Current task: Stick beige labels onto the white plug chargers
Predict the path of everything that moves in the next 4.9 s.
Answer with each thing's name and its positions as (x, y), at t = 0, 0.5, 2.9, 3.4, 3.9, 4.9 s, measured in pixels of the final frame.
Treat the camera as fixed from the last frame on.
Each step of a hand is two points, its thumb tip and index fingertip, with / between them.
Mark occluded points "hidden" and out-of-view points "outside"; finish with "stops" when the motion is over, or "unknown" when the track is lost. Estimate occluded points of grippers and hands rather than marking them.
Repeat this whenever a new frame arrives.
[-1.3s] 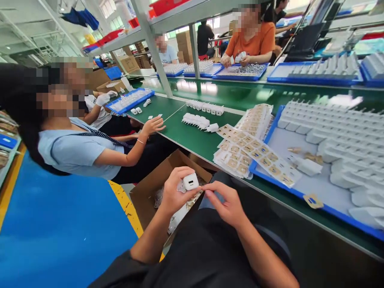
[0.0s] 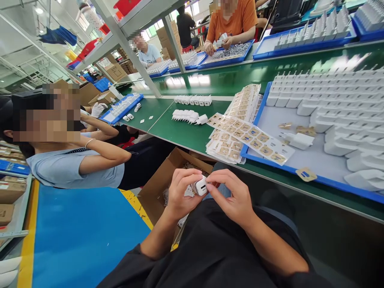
white plug charger: (200, 187) (201, 186) (173, 188) (175, 186) (175, 187) (187, 193)
left hand: (207, 185)/(203, 178) (207, 185)/(203, 177) (181, 187)/(172, 181) (183, 185)/(174, 178) (174, 185)/(166, 179) (190, 189)/(195, 184)

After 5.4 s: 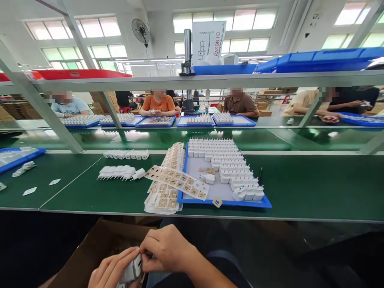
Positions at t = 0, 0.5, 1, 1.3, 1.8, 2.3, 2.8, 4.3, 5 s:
white plug charger: (133, 268) (131, 256) (133, 259) (136, 256) (143, 247) (122, 248) (131, 251) (125, 247) (135, 247)
right hand: (142, 260)/(143, 256) (138, 248)/(134, 243) (141, 248)/(138, 247) (144, 245)/(141, 245) (153, 238)/(148, 240) (145, 233)/(139, 234) (141, 240)/(135, 241) (148, 235)/(143, 233) (141, 240)/(143, 244)

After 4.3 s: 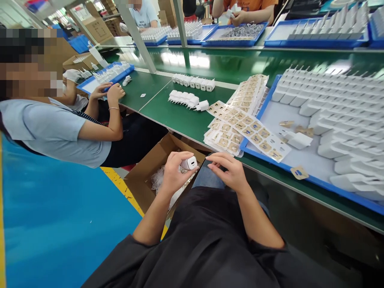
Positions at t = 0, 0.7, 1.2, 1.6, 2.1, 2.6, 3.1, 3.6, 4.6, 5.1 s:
white plug charger: (190, 164) (197, 168) (196, 167) (196, 166) (195, 162) (197, 163) (194, 162) (195, 163) (168, 195) (169, 184)
left hand: (197, 166)/(193, 156) (204, 169)/(201, 161) (202, 166)/(200, 159) (201, 167)/(199, 160) (202, 168)/(199, 158) (204, 168)/(202, 159) (197, 163)/(196, 156) (194, 162)/(196, 155) (175, 188)/(177, 190) unknown
right hand: (210, 166)/(205, 162) (202, 166)/(203, 169) (201, 165)/(202, 162) (202, 164)/(200, 165) (201, 167)/(199, 169) (204, 167)/(203, 168) (197, 166)/(202, 163) (201, 162)/(201, 163) (181, 179)/(187, 185) (184, 180)/(190, 187)

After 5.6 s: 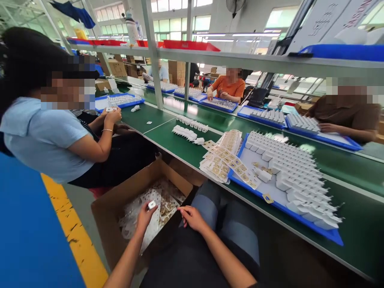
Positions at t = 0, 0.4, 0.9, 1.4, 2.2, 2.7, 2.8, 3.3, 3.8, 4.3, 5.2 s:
white plug charger: (165, 192) (173, 176) (168, 170) (172, 175) (171, 172) (187, 176) (189, 176) (193, 179) (195, 182) stops
right hand: (178, 211)/(175, 215) (180, 209)/(182, 219) (166, 181)/(165, 187) (179, 176)/(176, 174) (182, 177)/(180, 177) (194, 176)/(191, 176) (196, 177)/(192, 177) (199, 184)/(197, 185) (202, 182)/(199, 181) (203, 182)/(199, 185) (202, 181)/(200, 185)

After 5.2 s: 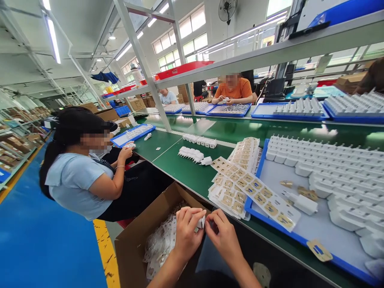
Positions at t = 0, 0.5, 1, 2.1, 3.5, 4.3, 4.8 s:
white plug charger: (201, 222) (202, 222) (204, 222) (192, 222) (170, 221) (168, 226) (174, 223)
left hand: (198, 219)/(206, 213) (199, 219)/(207, 213) (201, 221)/(208, 214) (193, 219)/(196, 213) (177, 222)/(173, 213) (175, 227)/(172, 218) (180, 227)/(177, 217)
right hand: (208, 220)/(207, 225) (210, 221)/(207, 223) (210, 220)/(208, 226) (199, 222)/(197, 223) (186, 231)/(185, 229) (179, 236)/(190, 237) (186, 233)/(195, 235)

